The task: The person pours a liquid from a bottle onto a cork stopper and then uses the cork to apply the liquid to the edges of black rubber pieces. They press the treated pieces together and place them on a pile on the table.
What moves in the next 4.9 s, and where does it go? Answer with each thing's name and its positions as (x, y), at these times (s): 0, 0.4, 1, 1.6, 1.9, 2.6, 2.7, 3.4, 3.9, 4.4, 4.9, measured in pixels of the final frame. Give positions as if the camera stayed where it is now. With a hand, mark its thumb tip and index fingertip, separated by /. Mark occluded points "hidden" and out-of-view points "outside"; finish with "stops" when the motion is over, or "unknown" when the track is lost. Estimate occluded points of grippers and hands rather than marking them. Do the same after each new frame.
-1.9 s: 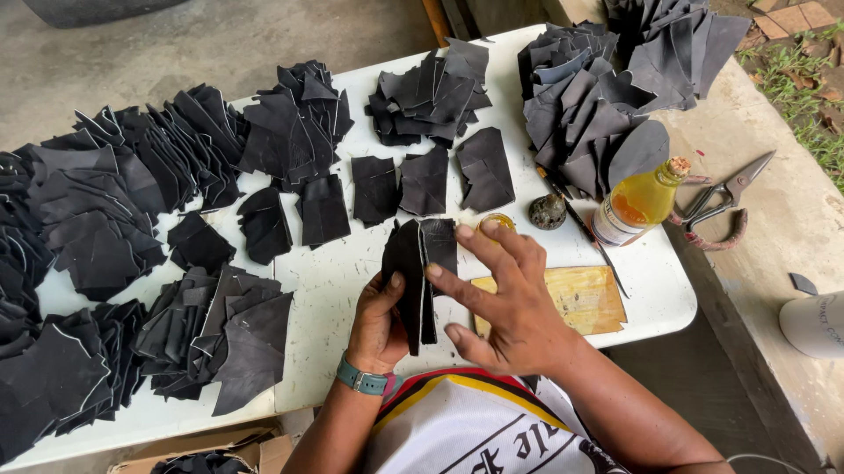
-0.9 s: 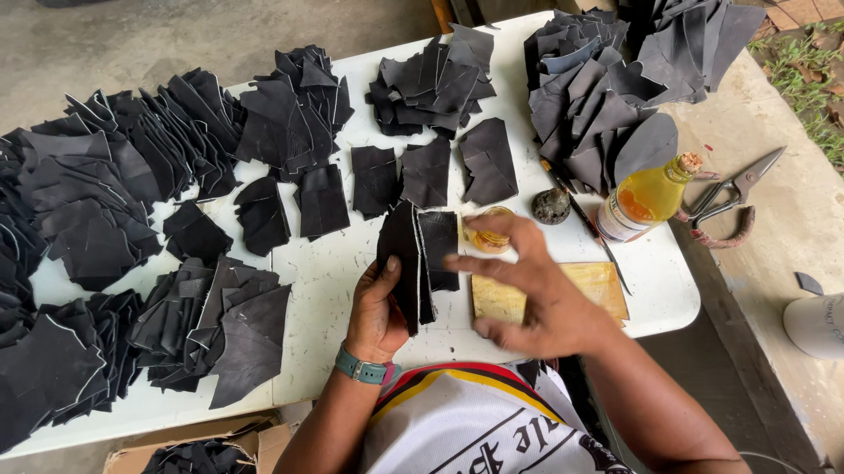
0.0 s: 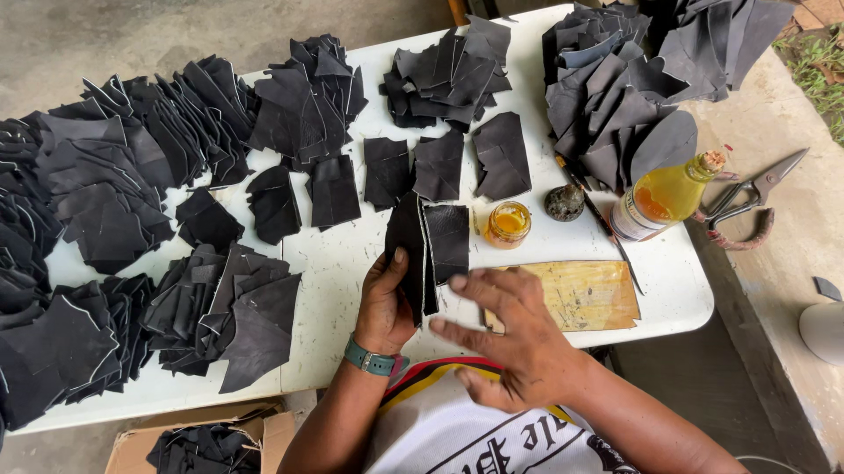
black rubber pieces with a rounded side: (410, 254) (416, 263) (424, 281) (421, 283) (423, 281) (424, 280) (425, 280) (422, 281) (420, 281) (374, 267) (388, 262)
left hand: (399, 251)/(415, 239) (406, 260)/(419, 246) (414, 272)/(432, 259) (411, 274)/(427, 268) (410, 273)/(423, 257) (414, 275)/(417, 257) (412, 276)/(416, 257) (414, 272)/(422, 255) (413, 276)/(412, 262) (371, 262)/(371, 249) (390, 254)/(353, 230)
right hand: (459, 371)/(436, 324) (455, 335)/(439, 290) (460, 320)/(445, 270) (463, 310)/(448, 262) (464, 305)/(454, 245) (467, 310)/(448, 251) (466, 305)/(448, 247) (457, 310)/(439, 254) (465, 297)/(452, 246) (548, 261)/(567, 189) (538, 266)/(549, 209)

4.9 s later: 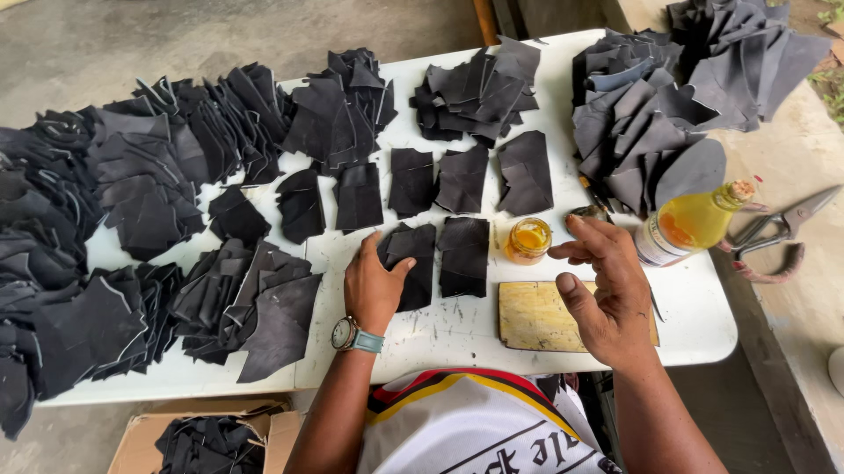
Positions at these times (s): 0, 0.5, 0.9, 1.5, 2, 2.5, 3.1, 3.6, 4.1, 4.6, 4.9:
black rubber pieces with a rounded side: (410, 265) (410, 246) stops
long black rubber pieces: (281, 325) (281, 325) (294, 311) (307, 312) (318, 313) (331, 311) (404, 308) (417, 301) (415, 314) (429, 326) (415, 321)
left hand: (412, 258)/(377, 232) (303, 329)/(258, 291) (304, 326)/(284, 294) (312, 325)/(297, 294) (318, 329)/(300, 296) (343, 320)/(343, 304) (415, 306)/(392, 244) (420, 296)/(415, 245) (419, 293)/(401, 247) (429, 321)/(426, 279) (412, 327)/(413, 280)
right hand: (561, 276)/(575, 221) (544, 273)/(559, 228) (546, 271)/(560, 228) (549, 270)/(560, 227) (545, 270)/(554, 230) (539, 279)/(546, 235) (441, 291)/(452, 231) (445, 292)/(455, 232) (442, 297)/(451, 233) (465, 294)/(477, 229) (519, 264)/(523, 230)

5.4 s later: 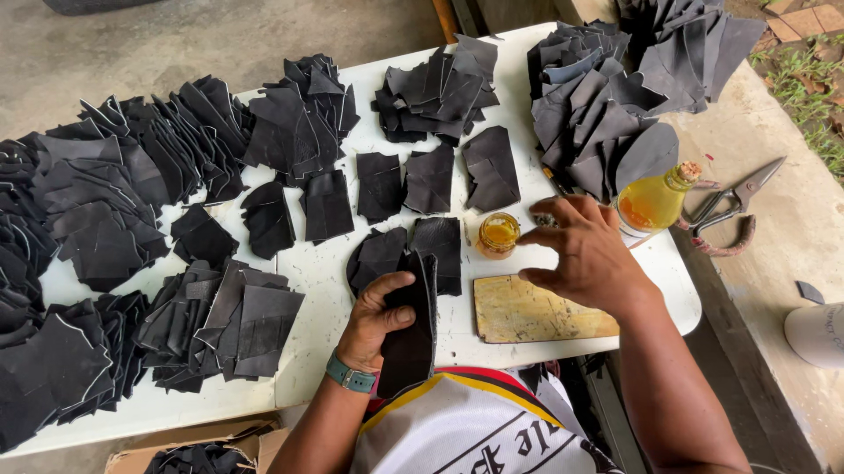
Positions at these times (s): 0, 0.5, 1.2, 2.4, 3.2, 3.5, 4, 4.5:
left hand: (412, 315)/(410, 278) (426, 320)/(433, 272) (418, 314)/(425, 266) (403, 309)/(403, 268) (408, 302)/(406, 263) (399, 309)/(396, 277) (409, 319)/(404, 285) (415, 319)/(411, 280)
right hand: (523, 278)/(522, 244) (497, 323)/(463, 268) (473, 363)/(447, 310) (492, 318)/(480, 252) (458, 371)/(427, 325) (526, 261)/(517, 232) (514, 258)/(505, 238) (467, 362)/(442, 309)

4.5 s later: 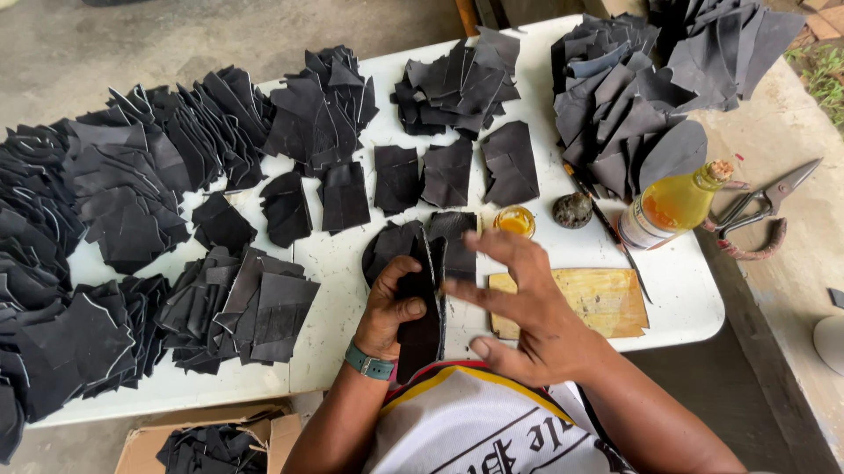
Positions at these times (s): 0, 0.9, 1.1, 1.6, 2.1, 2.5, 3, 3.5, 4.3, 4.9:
long black rubber pieces: (422, 309) (422, 302) (415, 297) (410, 296) (413, 298) (406, 306) (403, 302) (407, 300) (413, 308) (413, 316)
left hand: (421, 306)/(418, 267) (418, 300)/(413, 263) (411, 294)/(404, 259) (401, 289)/(393, 254) (406, 296)/(402, 260) (403, 291)/(387, 266) (401, 289)/(384, 269) (404, 291)/(393, 266) (410, 301)/(401, 273) (413, 304)/(395, 288)
right hand: (472, 349)/(447, 295) (463, 362)/(440, 301) (484, 362)/(446, 309) (461, 390)/(437, 334) (461, 372)/(441, 305) (478, 382)/(439, 322) (455, 387)/(437, 335) (454, 419)/(435, 365) (446, 342)/(434, 300) (454, 356)/(445, 321)

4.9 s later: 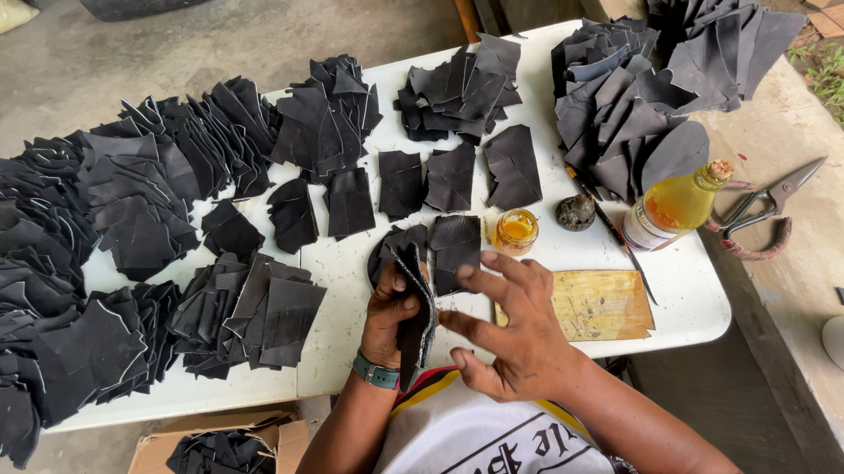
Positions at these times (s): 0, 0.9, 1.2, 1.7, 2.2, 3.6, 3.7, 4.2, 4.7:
long black rubber pieces: (417, 313) (415, 312) (410, 311) (406, 324) (326, 301) hidden hidden hidden (364, 247)
creased dark grey rubber piece: (450, 178) (450, 178) (450, 178) (450, 178) (450, 178) (445, 181) (442, 177) (446, 178) (450, 143)
left hand: (417, 301)/(398, 286) (418, 300)/(404, 284) (412, 298)/(400, 283) (408, 313)/(402, 293) (346, 283)/(337, 249) (444, 183)/(431, 146) (442, 179)/(427, 147) (444, 178)/(434, 145) (446, 139)/(440, 113)
right hand: (456, 350)/(446, 316) (461, 374)/(444, 328) (462, 385)/(442, 340) (456, 319)/(438, 272) (529, 256)/(537, 211) (495, 130)/(505, 97) (492, 119)/(503, 97) (494, 117)/(507, 102) (498, 111)/(509, 101)

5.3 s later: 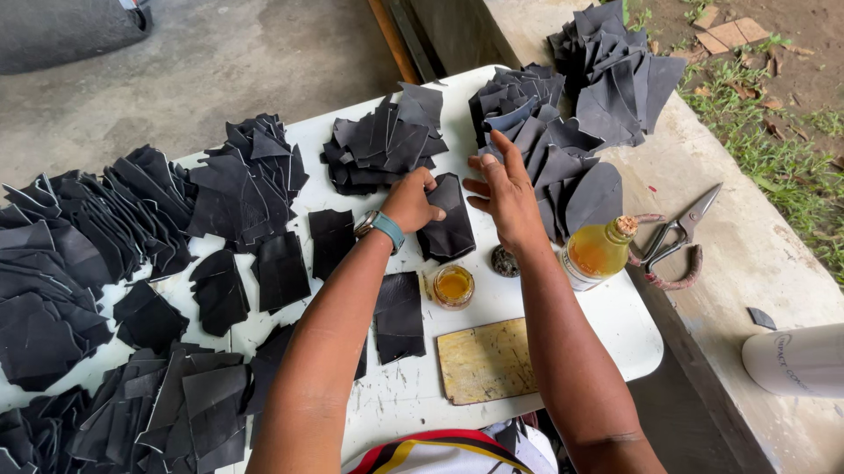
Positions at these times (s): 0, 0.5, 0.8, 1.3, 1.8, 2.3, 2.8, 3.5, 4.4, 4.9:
black rubber piece with a jagged side: (332, 241) (332, 241) (343, 256) (345, 257) (436, 214) (458, 220) (458, 228) (460, 225) (460, 225) hidden
rectangular black rubber piece: (280, 271) (280, 271) (280, 271) (280, 271) (280, 271) (280, 271) (280, 271) (292, 279) (430, 223) (458, 224)
left hand: (443, 215)/(432, 187) (349, 191)/(344, 176) (352, 254)/(340, 203) (352, 256)/(337, 219) (429, 202)/(431, 179) (449, 211)/(442, 181) (448, 213)/(436, 177) (298, 274)/(264, 267) (422, 214)/(414, 189) (445, 220)/(428, 194)
right hand: (490, 159)/(496, 136) (466, 172)/(470, 161) (461, 179)/(468, 167) (455, 185)/(466, 173) (519, 170)/(516, 153) (522, 169)/(519, 150) (490, 168)/(486, 167) (479, 175)/(481, 173) (514, 166)/(503, 153) (518, 160)/(501, 148)

